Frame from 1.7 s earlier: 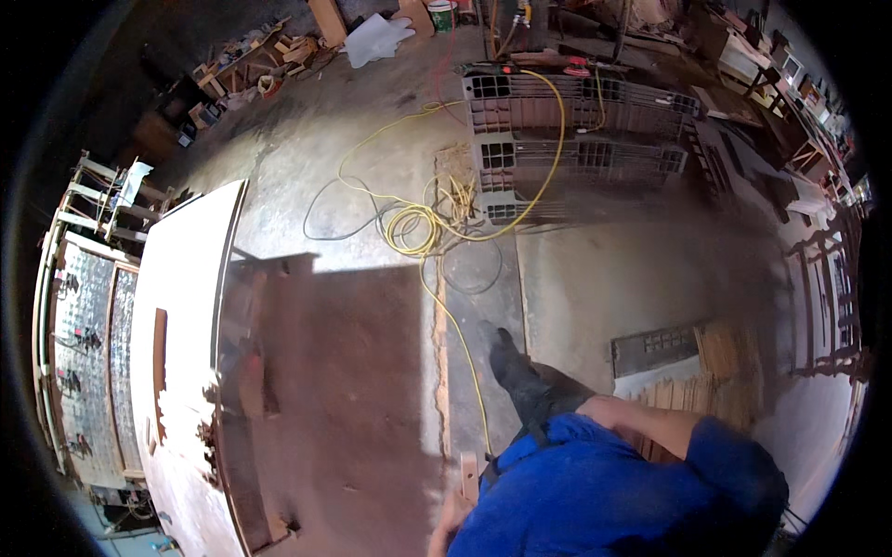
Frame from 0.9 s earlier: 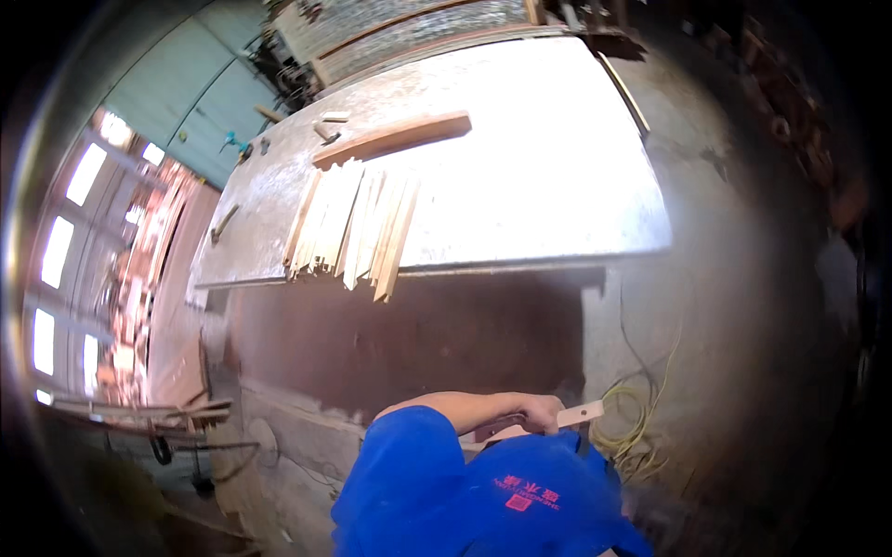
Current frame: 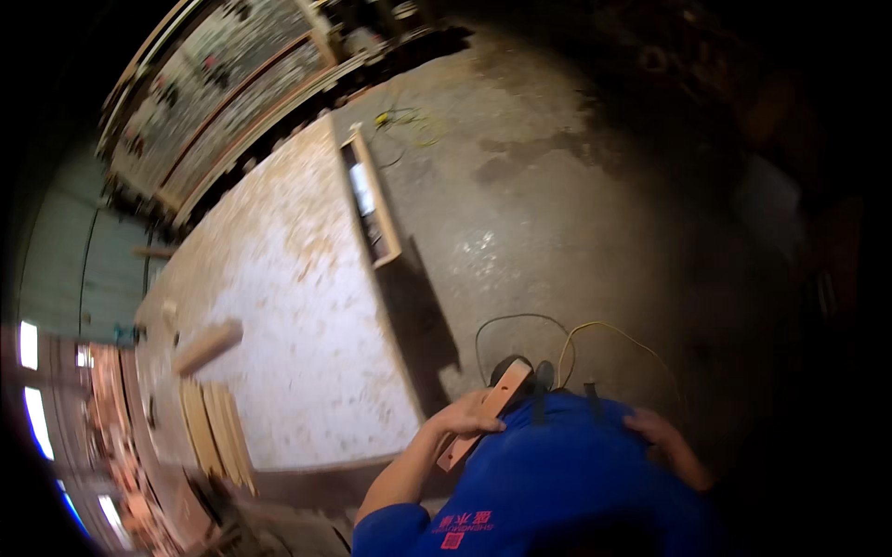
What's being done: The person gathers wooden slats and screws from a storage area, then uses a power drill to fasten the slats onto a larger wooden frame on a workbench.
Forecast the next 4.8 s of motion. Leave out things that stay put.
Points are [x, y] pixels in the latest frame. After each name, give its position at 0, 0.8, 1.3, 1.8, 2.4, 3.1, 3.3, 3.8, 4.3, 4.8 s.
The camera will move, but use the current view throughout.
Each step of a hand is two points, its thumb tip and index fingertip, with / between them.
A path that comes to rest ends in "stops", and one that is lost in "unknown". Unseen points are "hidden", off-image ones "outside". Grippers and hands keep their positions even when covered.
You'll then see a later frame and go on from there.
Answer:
wooden slat with two holes: [484, 414] [580, 153] [585, 125] [567, 78] [578, 26] [577, 0] outside outside stops
left hand: [507, 425]/[512, 402] [598, 161]/[586, 159] [596, 133]/[588, 134] [581, 82]/[574, 84] [588, 29]/[585, 32] [585, 4]/[581, 4] outside/[586, 1] outside stops
right hand: [630, 415]/[618, 417] [696, 246]/[694, 251] [712, 173]/[708, 175] [680, 86]/[678, 89] [663, 47]/[662, 50] [659, 9]/[658, 10] [660, 6]/[659, 8] [661, 10]/[659, 11] [662, 12]/[662, 13] [674, 2]/[674, 4]

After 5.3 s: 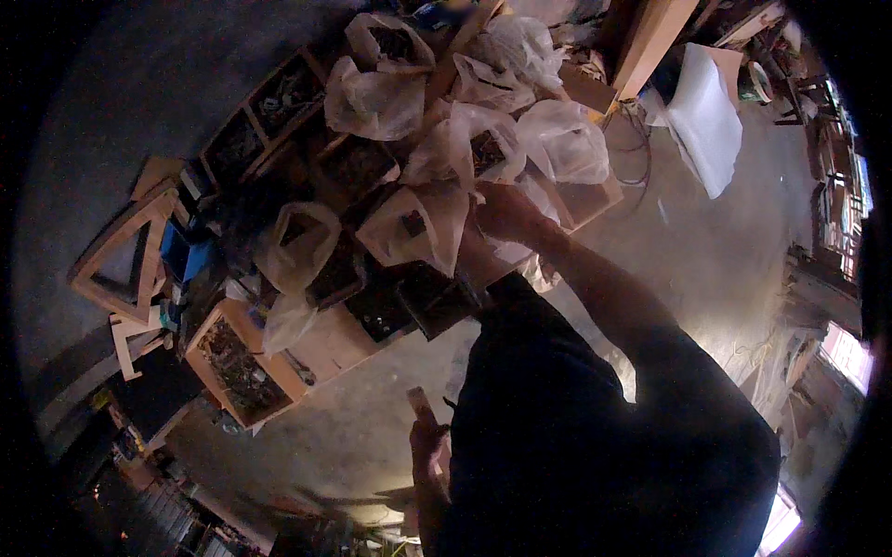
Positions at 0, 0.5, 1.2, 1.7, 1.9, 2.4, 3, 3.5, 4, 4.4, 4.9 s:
wooden slat with two holes: [432, 434] [433, 437] [411, 422] [415, 435] [413, 427] [413, 423] [406, 412] [391, 405] [389, 403] [397, 399] [411, 411]
left hand: [449, 429]/[438, 426] [450, 428]/[438, 424] [429, 417]/[420, 415] [432, 428]/[425, 428] [433, 425]/[425, 425] [429, 418]/[415, 415] [423, 417]/[408, 413] [411, 406]/[395, 401] [410, 406]/[394, 401] [415, 406]/[400, 402] [426, 411]/[411, 407]
right hand: [483, 208]/[475, 192] [484, 171]/[481, 162] [482, 159]/[481, 155] [473, 148]/[470, 142] [490, 152]/[484, 143] [531, 150]/[519, 142] [590, 152]/[592, 128] [576, 176]/[574, 164] [571, 193]/[567, 181] [556, 171]/[546, 157] [535, 128]/[532, 119]

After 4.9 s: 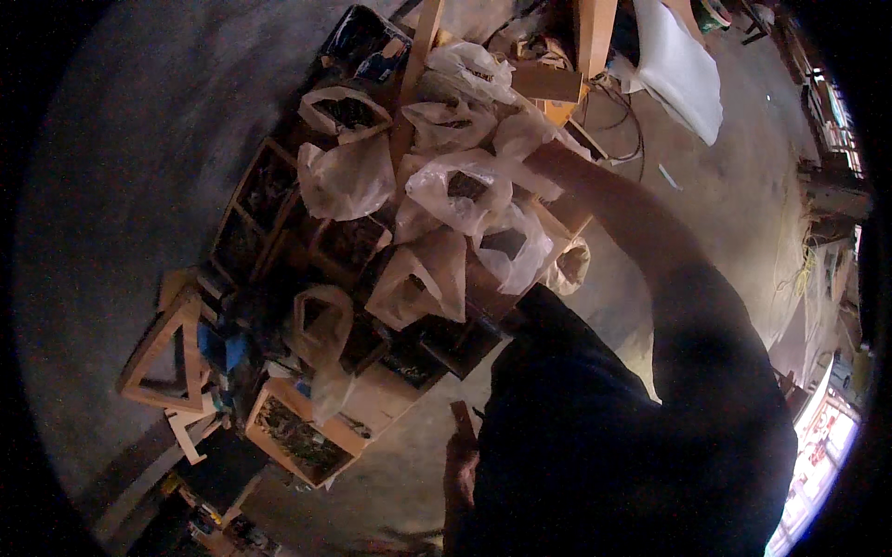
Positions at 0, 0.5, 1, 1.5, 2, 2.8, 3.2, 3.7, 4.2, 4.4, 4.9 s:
wooden slat with two holes: [467, 441] [459, 429] [448, 427] [460, 427] [468, 426] [488, 427] [482, 430] [487, 426] [496, 419] [500, 417] [497, 410]
left hand: [481, 439]/[466, 438] [474, 435]/[460, 433] [466, 432]/[450, 429] [476, 429]/[460, 426] [486, 430]/[472, 428] [501, 425]/[487, 425] [499, 429]/[485, 427] [508, 423]/[492, 421] [509, 405]/[501, 410] stops
right hand: [509, 147]/[503, 139] [579, 155]/[550, 149] [629, 142]/[583, 140] [599, 159]/[575, 155] [524, 163]/[521, 157] [549, 153]/[546, 139] [544, 152]/[539, 137] [543, 146]/[536, 131] [562, 130]/[553, 114] [554, 125]/[545, 109] [564, 114]/[558, 105]

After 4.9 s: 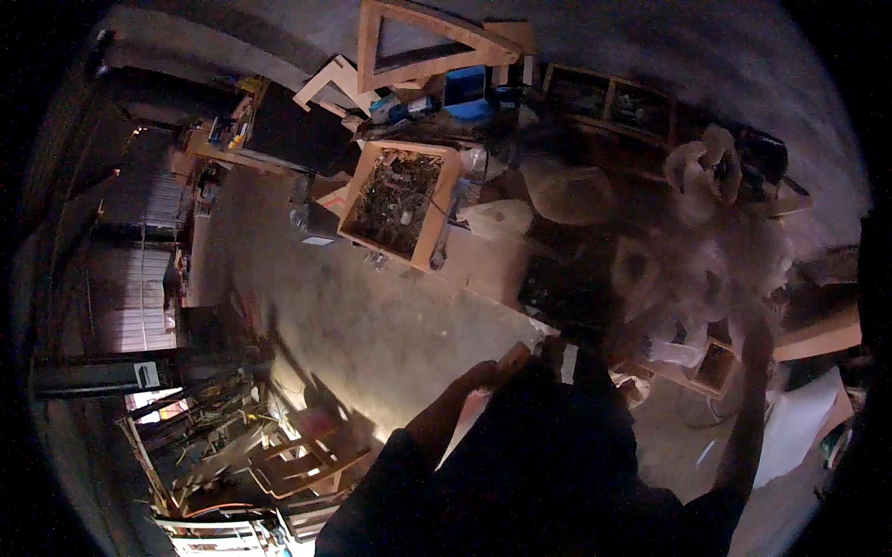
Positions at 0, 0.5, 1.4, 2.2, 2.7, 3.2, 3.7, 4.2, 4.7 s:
wooden slat with two holes: [495, 377] [474, 375] [455, 333] [572, 453] [633, 511] outside outside outside outside
handful of screws: hidden hidden [684, 486] outside outside outside outside outside outside
left hand: [504, 383]/[494, 382] [487, 387]/[480, 383] [456, 346]/[452, 339] [583, 423]/[580, 412] [630, 520]/[630, 512] outside outside outside outside
right hand: [751, 332]/[755, 324] [775, 340]/[775, 336] [698, 509]/[712, 481] outside outside outside outside outside outside

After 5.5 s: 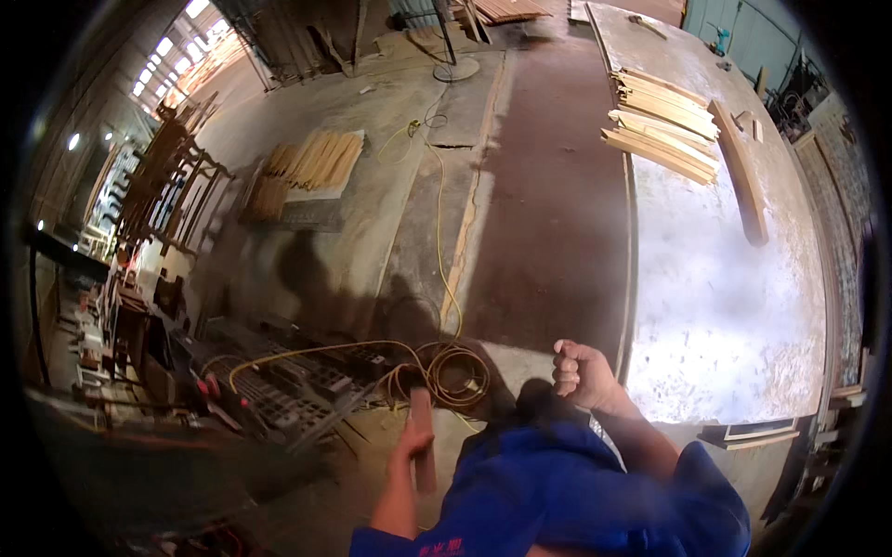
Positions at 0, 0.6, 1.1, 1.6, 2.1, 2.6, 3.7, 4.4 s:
wooden slat with two holes: [422, 440] [384, 145] [347, 97] [344, 64] [321, 56] [288, 49] [243, 67] [208, 89]
left hand: [437, 422]/[429, 411] [391, 130]/[390, 139] [326, 99]/[331, 101] [321, 74]/[328, 72] [319, 61]/[321, 63] [280, 51]/[285, 51] [231, 78]/[232, 75] [200, 97]/[202, 98]
right hand: [570, 349]/[568, 349] [426, 152]/[432, 169] [372, 85]/[380, 96] [360, 51]/[367, 58] [329, 44]/[334, 46] [302, 40]/[306, 45] [253, 57]/[255, 58] [214, 79]/[217, 80]

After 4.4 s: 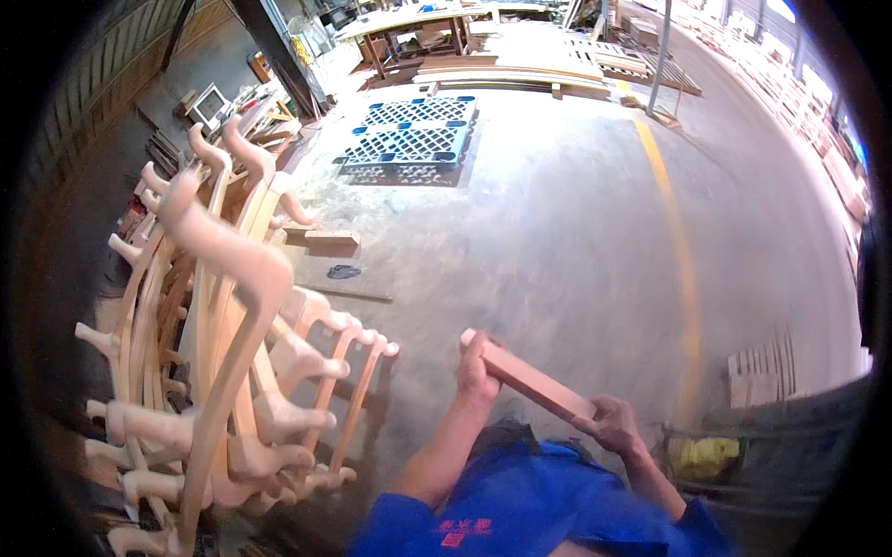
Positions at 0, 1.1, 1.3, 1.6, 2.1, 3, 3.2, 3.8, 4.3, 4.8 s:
wooden slat with two holes: [531, 380] [550, 100] [570, 76] [580, 61] [574, 42] [567, 16] [561, 18] [533, 10] [505, 4] [483, 9]
handful of screws: hidden hidden [626, 78] [624, 65] [623, 47] [616, 18] [610, 17] [571, 4] [530, 0] outside
left hand: [483, 333]/[487, 337] [547, 94]/[550, 97] [570, 72]/[571, 75] [578, 57]/[579, 60] [573, 39]/[573, 40] [565, 14]/[565, 15] [558, 16]/[558, 18] [534, 8]/[531, 10] [509, 4]/[505, 4] [485, 9]/[482, 9]
right hand: [579, 422]/[589, 413] [617, 89]/[617, 89] [626, 75]/[626, 75] [624, 63]/[622, 64] [623, 45]/[623, 46] [616, 17]/[616, 18] [610, 17]/[609, 18] [572, 4]/[570, 5] outside/[528, 1] outside

